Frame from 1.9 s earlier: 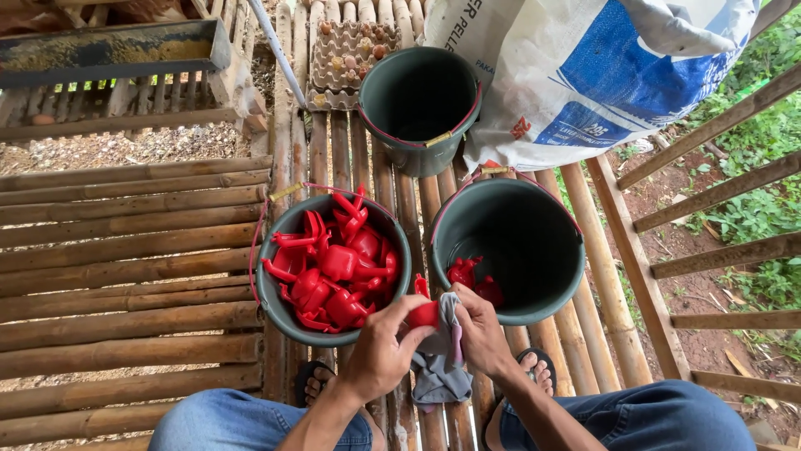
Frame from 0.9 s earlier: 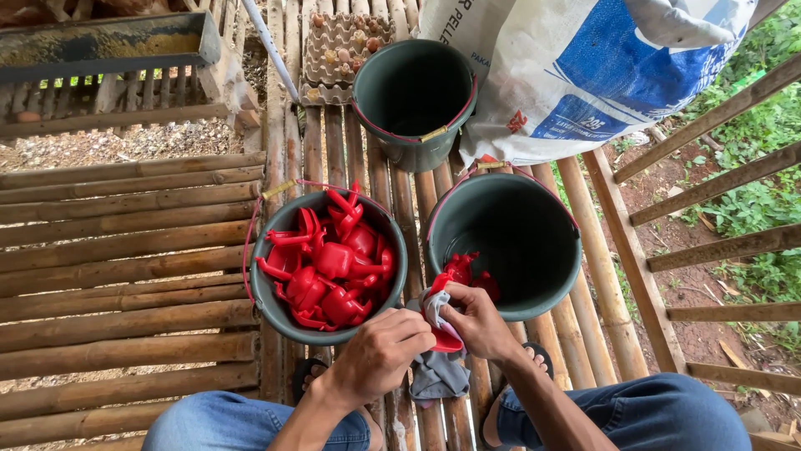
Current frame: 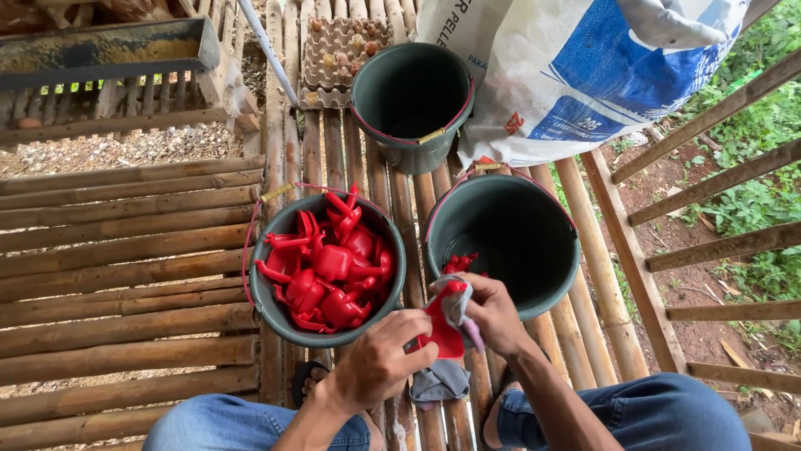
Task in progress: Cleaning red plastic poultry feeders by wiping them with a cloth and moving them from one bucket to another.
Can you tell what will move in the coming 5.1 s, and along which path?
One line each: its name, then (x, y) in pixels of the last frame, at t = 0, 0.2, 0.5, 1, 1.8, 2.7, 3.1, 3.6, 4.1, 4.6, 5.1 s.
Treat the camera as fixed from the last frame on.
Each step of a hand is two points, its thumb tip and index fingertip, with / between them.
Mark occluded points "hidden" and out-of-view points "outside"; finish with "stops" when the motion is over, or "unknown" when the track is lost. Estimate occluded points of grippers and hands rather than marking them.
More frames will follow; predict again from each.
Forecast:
red plastic poultry feeder cup: (443, 332) (434, 329) (424, 315) (430, 313) (394, 317) (388, 305) (392, 302) (390, 303) (396, 306) stops
grey and pink wiping cloth: (459, 314) (453, 311) (464, 301) (438, 323) (429, 322) (403, 335) (400, 330) (397, 333) (405, 329) (407, 328) (428, 335)
left hand: (422, 345)/(428, 350) (431, 344)/(423, 345) (412, 328)/(413, 333) (421, 332)/(414, 335) (383, 295)/(404, 279) (372, 294)/(397, 284) (372, 295)/(399, 288) (369, 294)/(396, 284) (379, 298)/(401, 286) (378, 298)/(403, 283) (377, 305)/(398, 275)
right hand: (447, 298)/(435, 289) (440, 300)/(428, 303) (467, 272)/(467, 298) (428, 311)/(438, 328) (424, 308)/(419, 315) (406, 339)/(390, 321) (412, 342)/(387, 314) (411, 349)/(387, 321) (416, 340)/(395, 309) (419, 343)/(398, 310) (436, 318)/(427, 322)

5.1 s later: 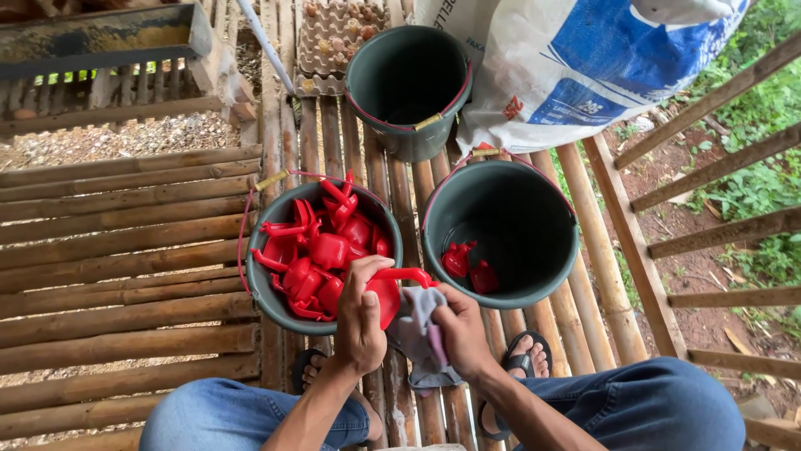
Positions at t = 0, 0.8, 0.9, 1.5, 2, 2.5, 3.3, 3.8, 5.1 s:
red plastic poultry feeder cup: (387, 296) (380, 298) (381, 295) (380, 304) (421, 310) (414, 300) (411, 305) (398, 306) (378, 306)
grey and pink wiping cloth: (422, 323) (415, 321) (405, 330) (417, 325) (422, 343) (422, 325) (423, 330) (427, 325) (427, 317)
left hand: (367, 293)/(389, 264) (364, 296)/(387, 265) (364, 296)/(389, 267) (362, 299)/(385, 269) (399, 322)/(419, 290) (390, 296)/(417, 290) (389, 299)/(417, 294) (369, 290)/(405, 282) (331, 281)/(395, 272)
right hand: (430, 307)/(420, 311) (416, 316)/(396, 298) (406, 333)/(383, 307) (419, 308)/(417, 297) (417, 320)/(418, 342) (425, 306)/(411, 303) (418, 298)/(415, 329) (421, 301)/(425, 339) (428, 285)/(428, 300)

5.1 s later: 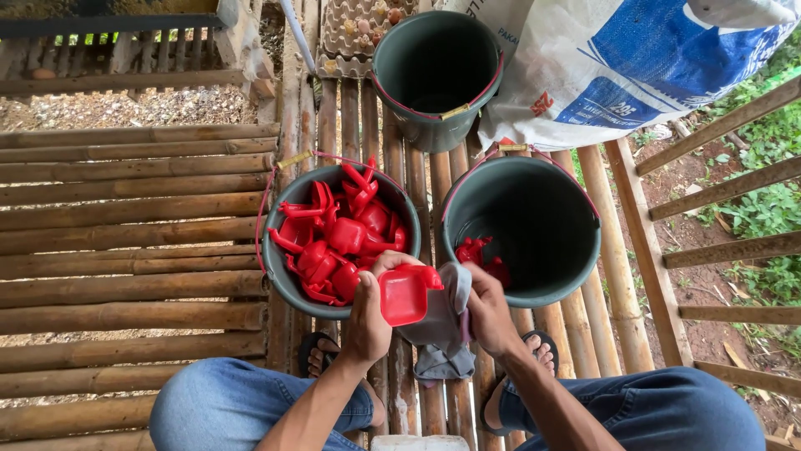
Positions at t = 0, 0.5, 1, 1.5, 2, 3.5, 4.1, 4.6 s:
red plastic poultry feeder cup: (403, 296) (421, 298) (416, 297) (413, 298) (413, 299) (405, 298) (407, 296) (409, 290)
grey and pink wiping cloth: (448, 311) (428, 296) (419, 322) (413, 312) (414, 309) (417, 323) (421, 316) (420, 333)
left hand: (359, 266)/(421, 262) (391, 280)/(433, 275) (390, 280)/(430, 281) (388, 277)/(433, 288) (389, 282)/(434, 289) (372, 280)/(421, 277) (380, 286)/(418, 271) (380, 283)/(414, 265)
right hand: (451, 278)/(451, 293) (436, 305)/(426, 292) (408, 318)/(404, 313) (415, 321)/(400, 314) (411, 323)/(398, 304) (412, 330)/(396, 316) (414, 323)/(405, 309) (421, 329)/(406, 325)

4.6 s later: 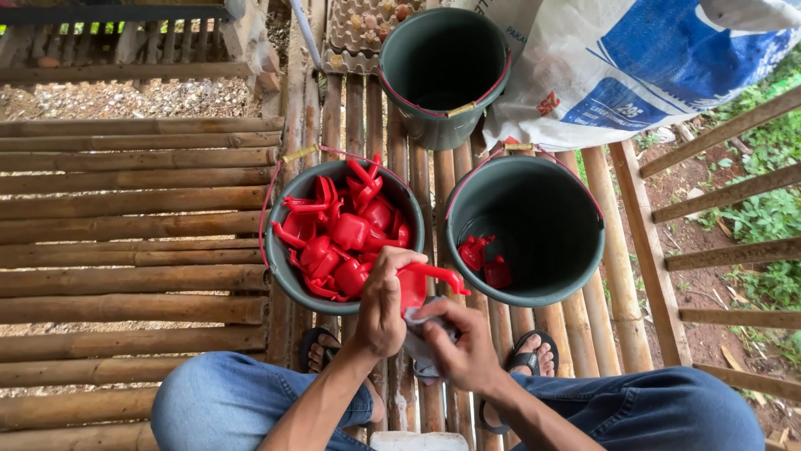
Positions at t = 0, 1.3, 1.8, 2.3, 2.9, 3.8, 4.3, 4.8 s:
red plastic poultry feeder cup: (413, 287) (491, 231) stops
red plastic poultry feeder cup: (349, 231) (349, 231) (349, 231) (347, 229) (345, 232) (332, 232) (421, 269) (433, 278)
grey and pink wiping cloth: (425, 330) (466, 306) (460, 289) (405, 318) (408, 304) (439, 275) (483, 273) (426, 283)
left hand: (388, 278)/(422, 261) (428, 264)/(433, 260) (419, 251)/(421, 250) (360, 247)/(346, 219) (363, 246)/(343, 211) (349, 244)/(331, 202) (386, 237)/(431, 250) (397, 250)/(435, 250)
right hand: (427, 325)/(412, 321) (501, 254)/(495, 266) (482, 279)/(472, 248) (411, 308)/(405, 311) (411, 303)/(412, 290) (477, 257)/(463, 253) (523, 265)/(504, 260) (439, 318)/(418, 287)

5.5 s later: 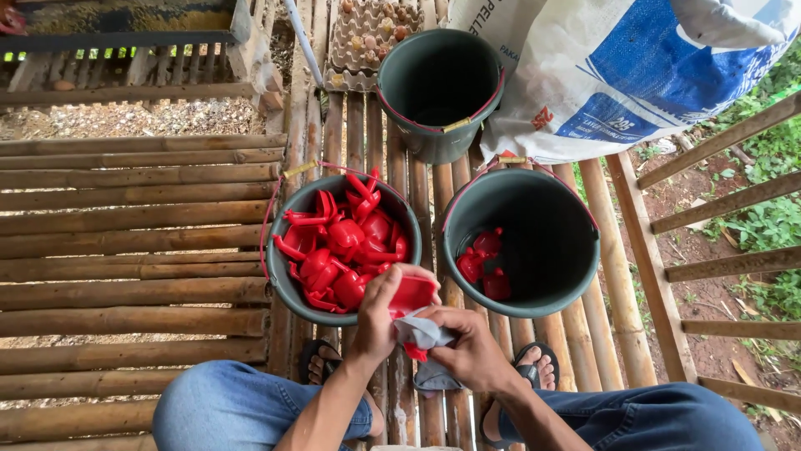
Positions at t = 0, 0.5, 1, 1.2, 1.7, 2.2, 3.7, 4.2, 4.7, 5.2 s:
red plastic poultry feeder cup: (412, 298) (414, 297) (414, 312) (410, 314) (387, 310) (397, 306) (419, 299) (413, 295) (421, 303) (396, 297)
grey and pink wiping cloth: (423, 331) (420, 307) (417, 334) (420, 344) (431, 334) (407, 327) (446, 296) (437, 296) (453, 306) (441, 310)
left hand: (393, 269)/(432, 282) (393, 267)/(435, 279) (398, 276)/(437, 299) (389, 276)/(434, 298) (359, 279)/(416, 293) (389, 277)/(424, 293) (401, 271)/(425, 279) (386, 278)/(412, 281) (400, 289)/(419, 283) (391, 292)/(397, 272)
right hand: (419, 349)/(411, 348) (419, 333)/(411, 304) (421, 363)/(403, 327) (417, 363)/(405, 348) (449, 331)/(439, 327) (401, 356)/(392, 338) (446, 295)/(448, 281) (447, 297)/(436, 287) (472, 282)/(458, 299) (451, 290)/(438, 294)

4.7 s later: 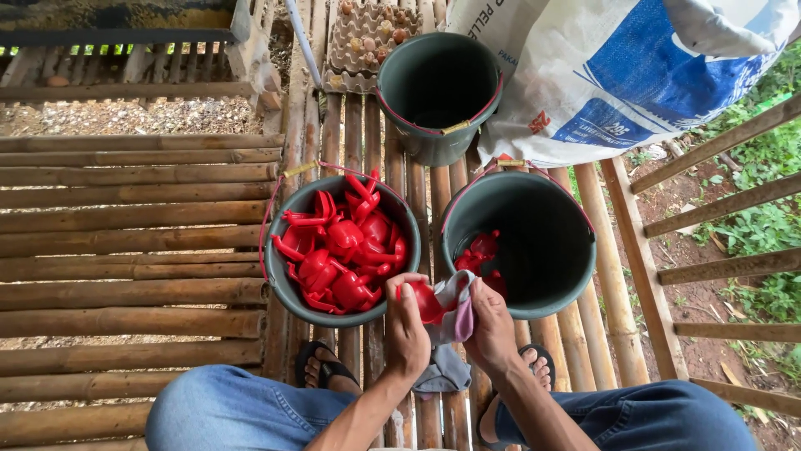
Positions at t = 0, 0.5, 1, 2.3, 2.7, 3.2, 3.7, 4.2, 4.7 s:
red plastic poultry feeder cup: (423, 302) (399, 296) (423, 308) (425, 304) (427, 308) (413, 306) (407, 300) (412, 291) (438, 307)
grey and pink wiping cloth: (454, 306) (442, 309) (456, 302) (464, 318) (463, 318) (455, 299) (435, 322) (453, 311) (461, 316)
left hand: (402, 289)/(421, 282) (394, 291)/(400, 271) (404, 278)/(431, 292) (431, 309)/(419, 301) (428, 307)/(415, 308) (424, 305)/(407, 312) (408, 292)/(402, 311) (392, 292)/(413, 287) (420, 310)/(433, 309)
right hand: (473, 282)/(459, 298) (453, 290)/(439, 294) (473, 282)/(456, 299) (480, 278)/(463, 281) (472, 279)/(453, 283) (467, 286)/(456, 259) (441, 320)/(428, 302) (488, 290)/(461, 276) (484, 273)/(455, 258)

